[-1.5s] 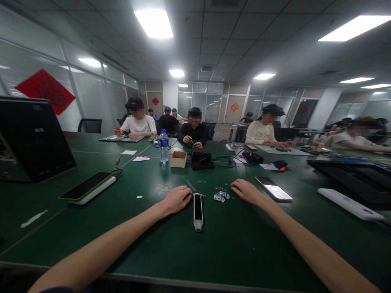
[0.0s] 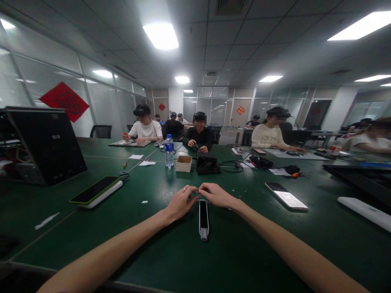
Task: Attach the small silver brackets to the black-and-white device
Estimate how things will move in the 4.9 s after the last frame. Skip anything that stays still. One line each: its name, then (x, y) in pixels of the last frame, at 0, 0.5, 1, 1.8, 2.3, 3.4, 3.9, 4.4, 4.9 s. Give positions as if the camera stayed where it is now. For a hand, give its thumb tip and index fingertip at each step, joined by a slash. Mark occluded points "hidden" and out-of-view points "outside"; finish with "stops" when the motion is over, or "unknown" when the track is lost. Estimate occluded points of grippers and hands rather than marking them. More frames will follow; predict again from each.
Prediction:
left hand: (196, 197)/(198, 193) (192, 201)/(195, 199) (194, 202)/(197, 202) stops
right hand: (200, 191)/(199, 194) (210, 196)/(209, 197) (210, 203)/(209, 204) stops

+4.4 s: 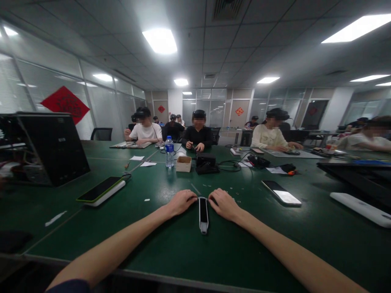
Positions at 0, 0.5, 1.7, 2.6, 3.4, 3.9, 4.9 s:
right hand: (210, 201)/(210, 202) (209, 200)/(208, 201) (229, 191)/(227, 193) (205, 195)/(204, 194) (212, 198)/(211, 197) stops

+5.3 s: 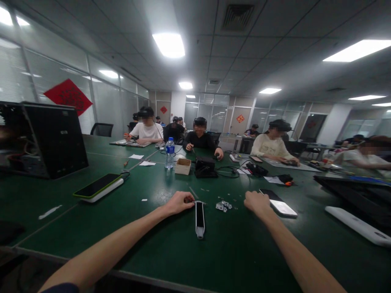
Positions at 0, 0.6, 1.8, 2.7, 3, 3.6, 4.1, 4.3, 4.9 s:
right hand: (247, 197)/(248, 198) (207, 204)/(206, 204) (208, 204)/(206, 204) (208, 204)/(206, 204) (208, 204)/(207, 204) (237, 196)/(235, 197) (236, 195)/(233, 196) (240, 206)/(238, 206) (238, 207)/(240, 209)

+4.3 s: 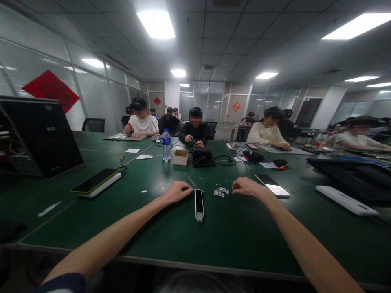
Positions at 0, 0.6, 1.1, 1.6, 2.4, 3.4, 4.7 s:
right hand: (235, 191)/(234, 192) (233, 193)/(235, 194) (207, 192)/(206, 193) (203, 192)/(203, 191) stops

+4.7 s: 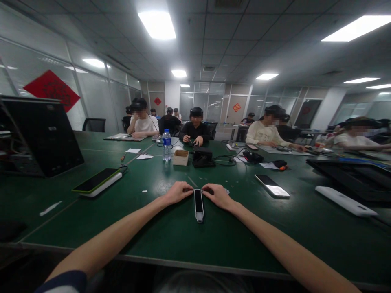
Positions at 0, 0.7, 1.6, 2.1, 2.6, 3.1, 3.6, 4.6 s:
small silver bracket: hidden (224, 191) (221, 190) (197, 186) (188, 189) (188, 190) (188, 189) (191, 192)
left hand: (193, 191)/(195, 191) (193, 193)/(195, 188) (185, 191)/(189, 188) (190, 183)/(193, 181) (188, 185)/(190, 186) (188, 189)/(190, 188) (191, 192)/(191, 189) (191, 191)/(192, 192)
right hand: (204, 191)/(201, 190) (229, 179)/(226, 176) (224, 190)/(224, 191) (203, 188)/(201, 187) (208, 188)/(206, 187) (206, 191)/(205, 192) (206, 192)/(205, 193) (216, 190)/(214, 192)

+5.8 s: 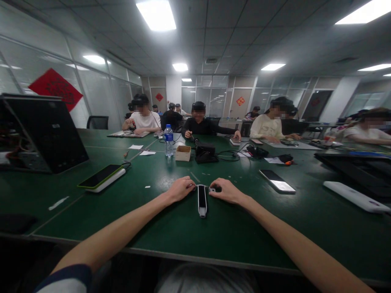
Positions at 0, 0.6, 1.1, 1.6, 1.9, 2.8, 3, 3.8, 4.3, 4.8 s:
right hand: (209, 194)/(210, 190) (208, 192)/(206, 188) (215, 182)/(213, 180) (230, 178)/(226, 177) (230, 179)/(229, 179) (229, 177)/(229, 179) (229, 181)/(229, 182) (212, 196)/(213, 189) (209, 189)/(209, 189) (210, 189)/(209, 190)

